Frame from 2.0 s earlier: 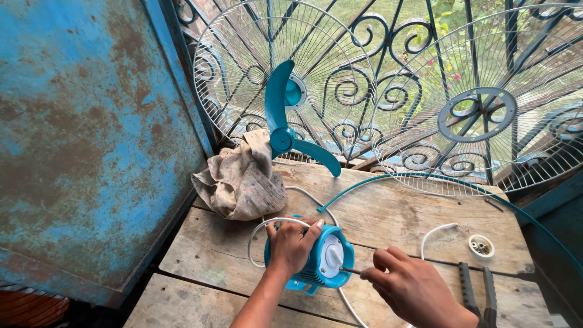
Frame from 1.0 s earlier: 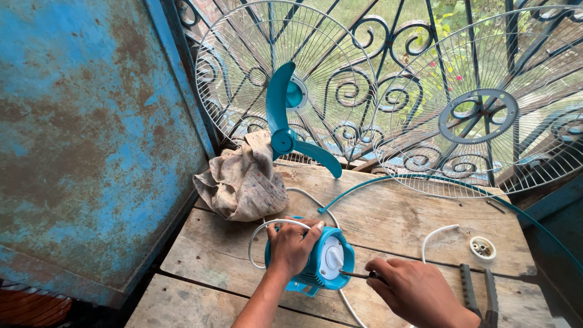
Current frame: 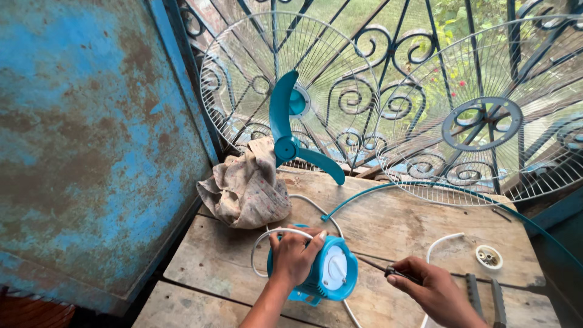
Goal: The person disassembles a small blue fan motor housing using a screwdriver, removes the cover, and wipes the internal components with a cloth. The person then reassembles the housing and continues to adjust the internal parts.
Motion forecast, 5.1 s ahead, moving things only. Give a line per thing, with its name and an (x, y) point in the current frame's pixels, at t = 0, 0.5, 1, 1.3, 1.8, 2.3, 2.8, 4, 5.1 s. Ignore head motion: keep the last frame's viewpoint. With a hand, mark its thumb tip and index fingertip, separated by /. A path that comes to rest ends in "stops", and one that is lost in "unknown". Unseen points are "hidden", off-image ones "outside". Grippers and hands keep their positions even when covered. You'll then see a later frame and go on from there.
black-handled screwdriver: (390, 272) (374, 259) (374, 260) (375, 259) (374, 260) (375, 260) (375, 260) (373, 266) (372, 269)
right hand: (390, 278)/(389, 272) (375, 269)/(375, 254) (376, 268)/(377, 254) (374, 260)/(387, 266) (370, 272)/(381, 251) (370, 269)/(376, 250) (373, 269)/(377, 252) (372, 261)/(375, 268) (375, 257)/(375, 285)

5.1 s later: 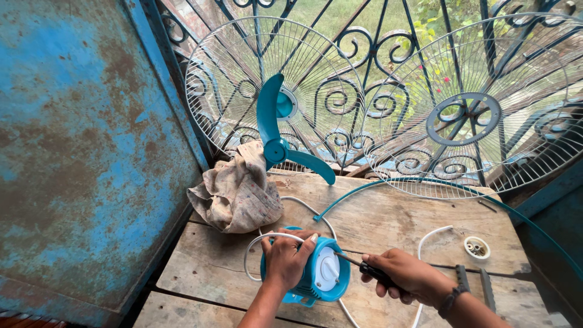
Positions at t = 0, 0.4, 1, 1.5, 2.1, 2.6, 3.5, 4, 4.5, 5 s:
right hand: (367, 256)/(368, 282) (364, 265)/(366, 250) (365, 268)/(366, 247) (365, 265)/(361, 251) (368, 267)/(366, 249) (368, 267)/(364, 253) (365, 261)/(368, 256) (360, 262)/(374, 266) (362, 269)/(365, 253) (364, 258)/(380, 264)

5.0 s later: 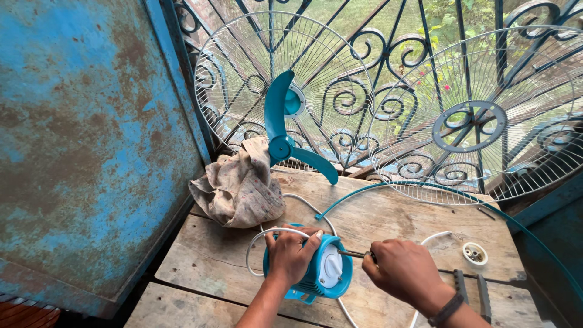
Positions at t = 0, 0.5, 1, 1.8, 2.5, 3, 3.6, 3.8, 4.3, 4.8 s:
black-handled screwdriver: (370, 256) (371, 256) (370, 256) (370, 255) (371, 260) (377, 301) hidden hidden hidden (369, 305)
right hand: (368, 259)/(383, 265) (369, 258)/(378, 253) (368, 262)/(369, 244) (366, 259)/(368, 244) (375, 269)/(372, 248) (371, 309)/(376, 295) (348, 255)/(350, 253) (341, 247)/(343, 247) (340, 249)/(344, 252) (343, 261)/(343, 252)

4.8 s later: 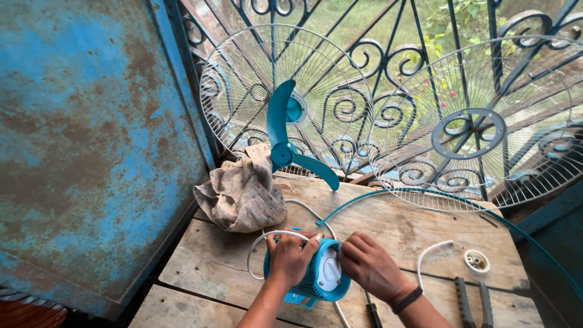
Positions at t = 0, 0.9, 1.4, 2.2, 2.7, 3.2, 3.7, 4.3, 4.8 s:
right hand: (342, 265)/(343, 256) (342, 264)/(341, 254) (345, 259)/(347, 254) (345, 266)/(343, 259) (362, 246)/(363, 248) (335, 256)/(330, 256) (328, 256)/(328, 250) (326, 256)/(325, 249) (330, 287)/(331, 281)

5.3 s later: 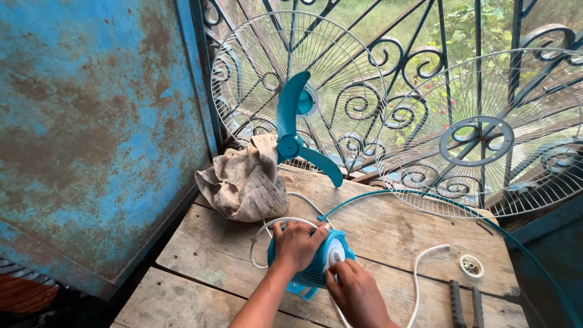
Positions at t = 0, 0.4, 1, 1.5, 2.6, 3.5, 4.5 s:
right hand: (327, 277)/(332, 274) (336, 285)/(332, 273) (330, 270)/(333, 281) (335, 290)/(342, 287) (339, 290)/(344, 286) (346, 273)/(348, 273) (346, 274)/(348, 273)

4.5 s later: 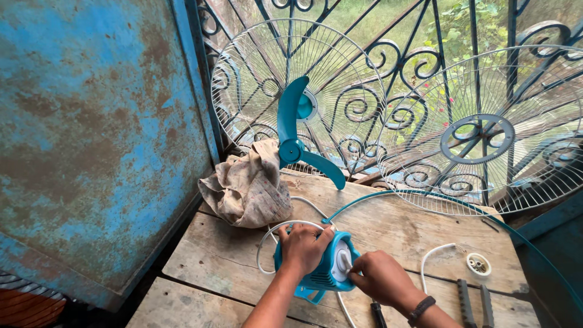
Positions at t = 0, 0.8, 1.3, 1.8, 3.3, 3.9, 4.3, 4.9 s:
black-handled screwdriver: (376, 309) (376, 309) (376, 309) (376, 309) (376, 309) (386, 282) (377, 262) (377, 252)
right hand: (352, 277)/(355, 276) (351, 274)/(354, 273) (356, 276)/(360, 280) (357, 269)/(358, 278) (376, 298)/(389, 300) (388, 285)/(377, 299) (372, 264)/(374, 280) (372, 262)/(379, 257)

